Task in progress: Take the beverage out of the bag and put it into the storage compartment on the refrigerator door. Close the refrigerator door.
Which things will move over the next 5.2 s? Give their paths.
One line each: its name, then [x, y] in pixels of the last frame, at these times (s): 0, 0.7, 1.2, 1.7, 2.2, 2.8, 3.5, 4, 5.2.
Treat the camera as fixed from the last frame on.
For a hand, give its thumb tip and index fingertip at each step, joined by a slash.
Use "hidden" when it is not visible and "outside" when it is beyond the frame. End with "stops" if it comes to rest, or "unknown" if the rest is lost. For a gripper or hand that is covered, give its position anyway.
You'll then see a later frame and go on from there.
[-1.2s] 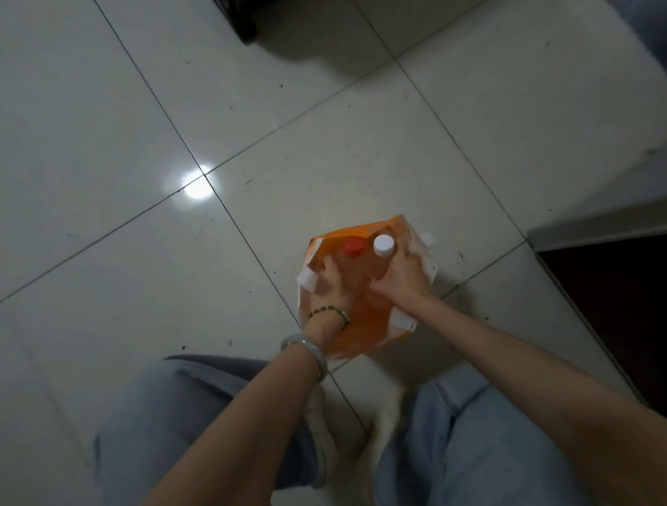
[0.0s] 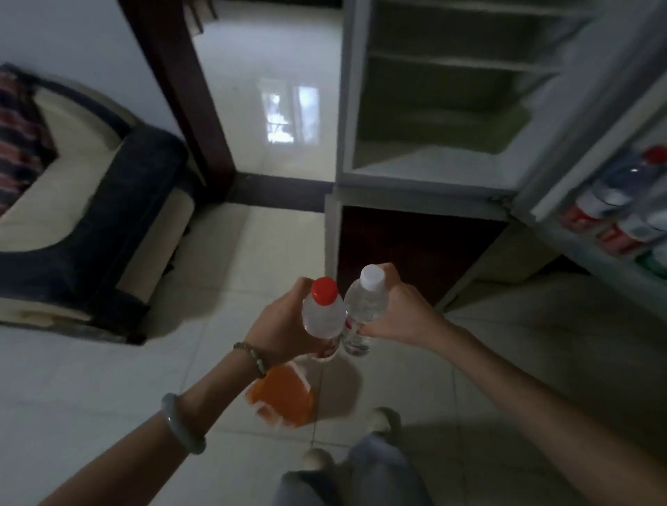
clear water bottle with red cap: [324, 316] outside outside outside outside outside stops
clear water bottle with white cap: [364, 309] outside outside outside outside outside outside stops
dark red refrigerator door with white shelves: [615, 157] [615, 157] [615, 157] [615, 157] [615, 157] [615, 157] [615, 157] outside outside
left hand: [339, 340]/[324, 290] outside outside outside outside outside outside outside outside
right hand: [352, 326]/[367, 274] outside outside outside outside outside outside outside outside

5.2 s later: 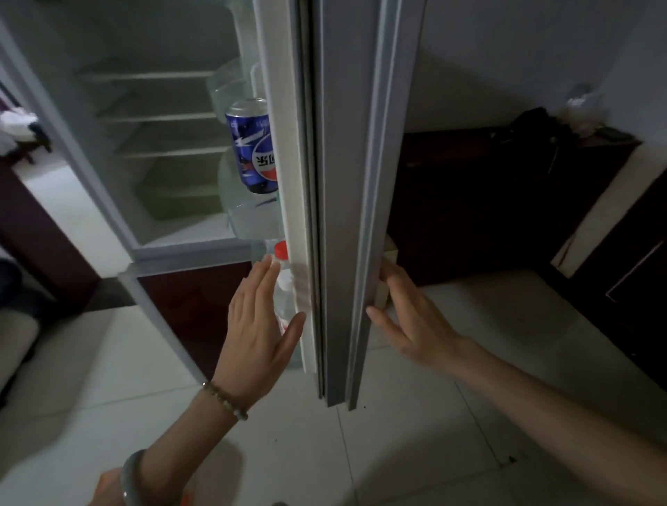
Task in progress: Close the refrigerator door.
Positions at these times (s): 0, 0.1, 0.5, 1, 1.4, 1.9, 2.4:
dark red refrigerator door with white shelves: [323, 177] [291, 183] [181, 189] [175, 149] [165, 121] [186, 123] [193, 122]
left hand: [303, 311]/[278, 261] [273, 313]/[243, 259] [133, 338]/[94, 282] [42, 280]/outside [42, 230]/outside [91, 200]/[72, 179] [94, 196]/[76, 175]
right hand: [364, 301]/[365, 259] [332, 305]/[336, 260] [175, 317]/[178, 267] [97, 266]/[76, 230] [87, 233]/[65, 199] [117, 199]/[104, 169] [122, 199]/[107, 167]

